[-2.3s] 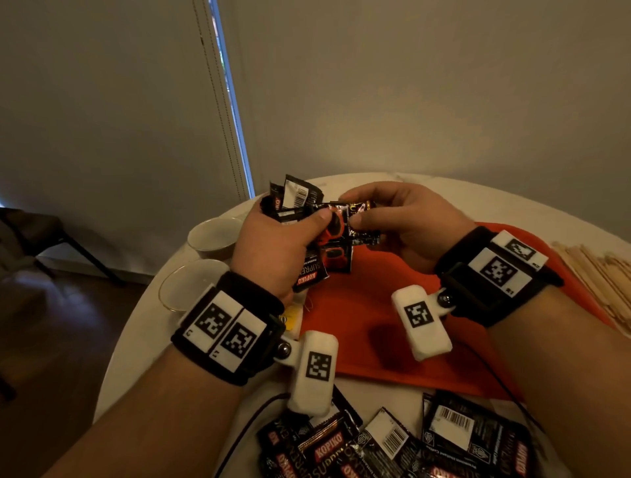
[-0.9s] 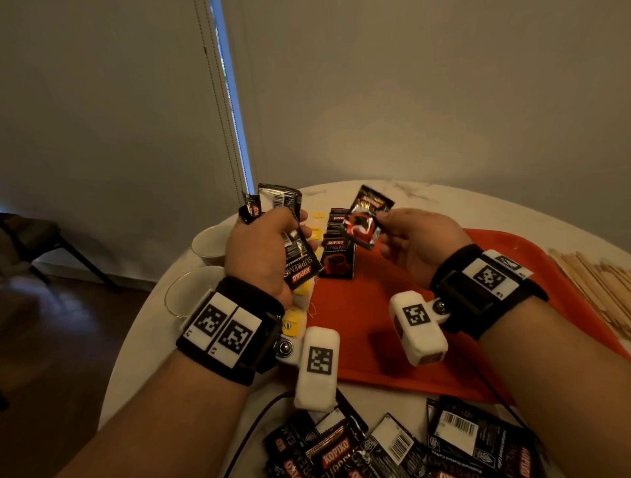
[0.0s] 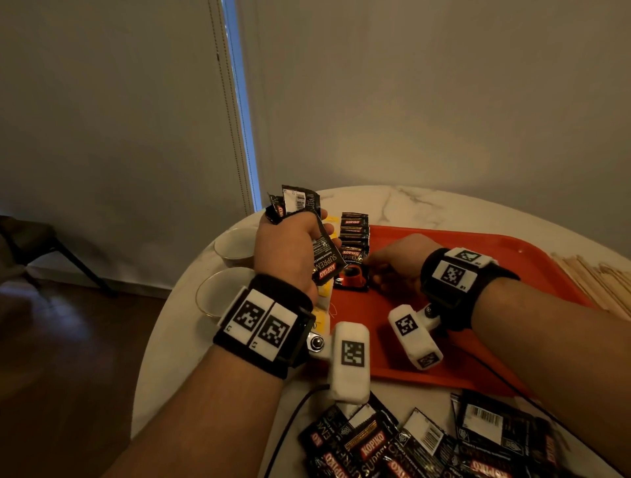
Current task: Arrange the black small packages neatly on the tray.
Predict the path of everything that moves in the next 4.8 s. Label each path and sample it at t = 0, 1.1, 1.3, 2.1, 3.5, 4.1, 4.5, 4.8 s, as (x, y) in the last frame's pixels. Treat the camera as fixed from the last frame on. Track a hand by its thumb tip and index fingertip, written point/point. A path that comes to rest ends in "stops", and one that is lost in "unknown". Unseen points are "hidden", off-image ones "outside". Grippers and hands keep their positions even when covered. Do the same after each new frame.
bunch of black coffee sachets: (300, 215) (315, 223) (314, 217) (324, 228) (301, 212) (311, 213) (314, 217) (315, 226)
black Kopiko sachet: hidden (360, 233) (376, 226) (377, 227) (352, 278) (356, 285) stops
black Kopiko sachet: hidden hidden hidden hidden hidden (340, 239) (352, 237) (373, 239)
left hand: (316, 235)/(317, 214) (351, 207)/(346, 214) (357, 211)/(339, 210) (355, 240)/(342, 230) (318, 230)/(325, 218) (336, 228)/(333, 223) (346, 219)/(343, 222) (320, 211)/(325, 217)
right hand: (364, 261)/(370, 270) (371, 249)/(366, 235) (383, 227)/(387, 233) (395, 222)/(389, 224) (368, 267)/(370, 271) (372, 244)/(374, 252) (368, 252)/(361, 237) (378, 239)/(382, 228)

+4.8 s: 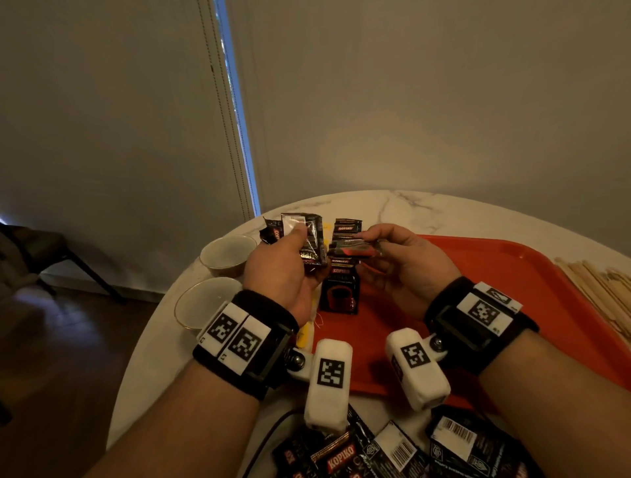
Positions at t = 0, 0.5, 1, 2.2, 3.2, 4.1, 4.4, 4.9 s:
bunch of black coffee sachets: (298, 235) (305, 235) (305, 233) (278, 218) (294, 234) (288, 229) (296, 225) (292, 224)
black Kopiko sachet: (353, 247) (343, 252) (346, 246) (336, 301) stops
black Kopiko sachet: hidden hidden hidden (288, 218) (338, 239) (331, 246) (347, 245) (339, 255)
left hand: (302, 220)/(309, 225) (338, 259)/(334, 247) (340, 258)/(337, 242) (290, 222)/(298, 219) (331, 236)/(331, 238) (316, 217)/(323, 227) (335, 228)/(328, 228) (323, 231)/(324, 232)
right hand: (364, 247)/(366, 236) (359, 252)/(357, 228) (368, 225)/(362, 225) (356, 297)/(360, 294) (364, 253)/(367, 223) (353, 247)/(353, 242) (362, 238)/(363, 244) (355, 254)/(359, 251)

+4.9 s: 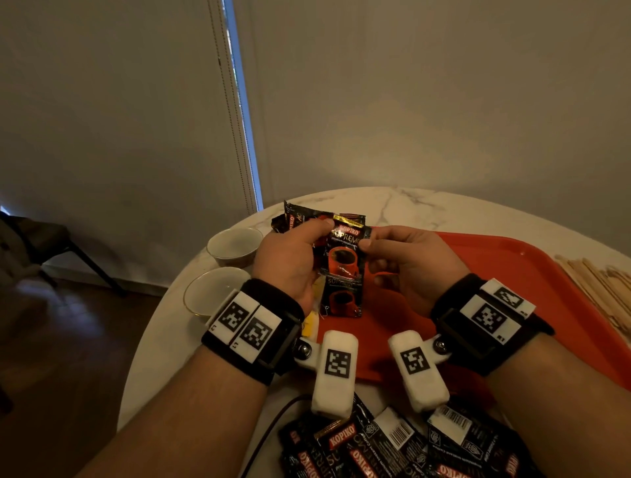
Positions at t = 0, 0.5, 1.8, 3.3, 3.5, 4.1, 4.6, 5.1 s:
black Kopiko sachet: (344, 247) (345, 299) (339, 303) hidden hidden hidden hidden hidden
black Kopiko sachet: hidden hidden (342, 236) (337, 307) (335, 308) (335, 307) (335, 307) hidden
black Kopiko sachet: hidden hidden hidden (292, 221) (292, 221) (323, 226) (331, 242) (344, 326)
left hand: (329, 224)/(330, 224) (296, 211)/(302, 216) (326, 202)/(332, 215) (291, 209)/(296, 202) (295, 209)/(294, 208) (324, 223)/(319, 215) (328, 208)/(333, 213) (307, 250)/(311, 250)
right hand: (360, 247)/(364, 244) (362, 293)/(362, 291) (356, 256)/(349, 248) (350, 323)/(357, 319) (351, 323)/(357, 316) (350, 235)/(340, 241) (345, 262)/(349, 248) (368, 332)/(367, 328)

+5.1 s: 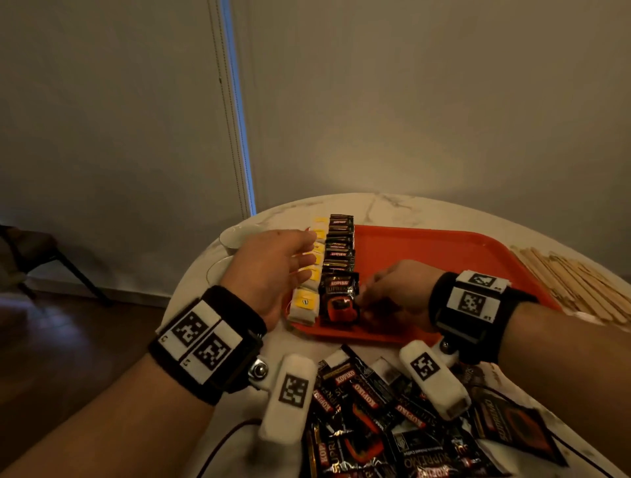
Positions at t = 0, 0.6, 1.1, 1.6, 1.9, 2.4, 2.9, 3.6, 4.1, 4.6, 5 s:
handful of black coffee sachets: hidden hidden hidden hidden hidden (335, 414) (338, 401) (339, 402) (330, 392) (325, 373) (310, 372)
left hand: (311, 235)/(314, 236) (333, 267)/(331, 265) (346, 271)/(342, 270) (340, 267)/(339, 267) (337, 306)/(336, 303) outside/(333, 382) (337, 472)/(328, 347) outside/(332, 356) (354, 399)/(329, 357) (340, 387)/(322, 341) (306, 377)/(295, 331)
right hand: (361, 304)/(360, 301) (359, 302)/(358, 307) (368, 288)/(368, 293) (367, 265)/(367, 269) (347, 320)/(345, 303) outside/(335, 411) (357, 453)/(332, 359) (359, 466)/(333, 380) (346, 404)/(337, 368) (349, 377)/(327, 327) (337, 363)/(323, 292)

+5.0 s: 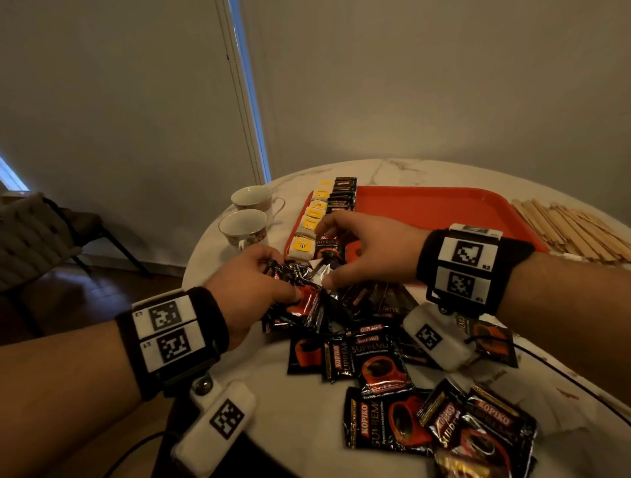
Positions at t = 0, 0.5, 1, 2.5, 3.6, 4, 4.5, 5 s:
handful of black coffee sachets: (302, 294) (306, 259) (320, 247) (347, 182) (334, 178) (327, 175) (321, 178) (313, 177)
black Kopiko sachet: hidden hidden hidden hidden (359, 166) (364, 169) (354, 166) (375, 182)
left hand: (299, 298)/(291, 264) (303, 272)/(292, 235) (315, 219)/(297, 214) (350, 185)/(364, 181) (347, 172)/(353, 176) (355, 189)/(355, 173) (344, 178)/(341, 178) (330, 181)/(329, 180)
right hand: (320, 283)/(313, 231) (315, 273)/(310, 212) (327, 253)/(307, 220) (343, 206)/(342, 146) (352, 182)/(356, 155) (359, 169)/(358, 161) (359, 185)/(357, 177) (382, 192)/(386, 188)

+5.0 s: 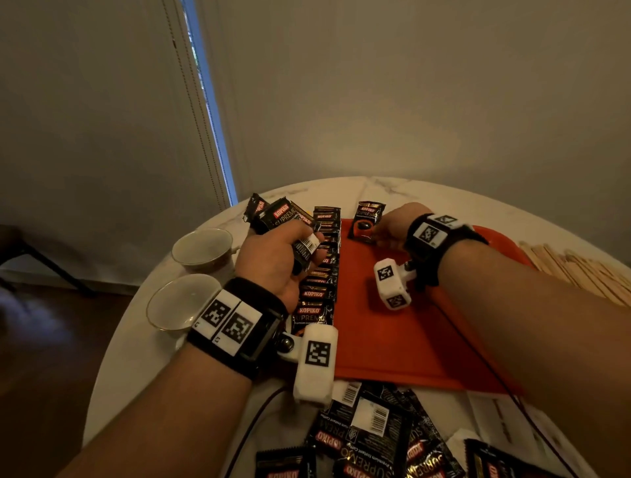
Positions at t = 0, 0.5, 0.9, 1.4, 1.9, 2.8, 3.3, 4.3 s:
black Kopiko sachet: (366, 222) (350, 220) stops
black Kopiko sachet: hidden hidden hidden (314, 235) (340, 213) (340, 227) (370, 208) (354, 232)
left hand: (310, 231)/(309, 227) (314, 236)/(309, 229) (324, 237)/(319, 232) (332, 232)/(325, 229) (308, 211)/(302, 217) (328, 245)/(320, 238) (313, 235)/(301, 229) (317, 232)/(301, 225)
right hand: (372, 230)/(377, 226) (360, 228)/(370, 234) (368, 223)/(368, 230) (332, 215)/(338, 223) (340, 232)/(364, 223) (349, 206)/(343, 212) (376, 220)/(378, 209) (365, 226)/(370, 226)

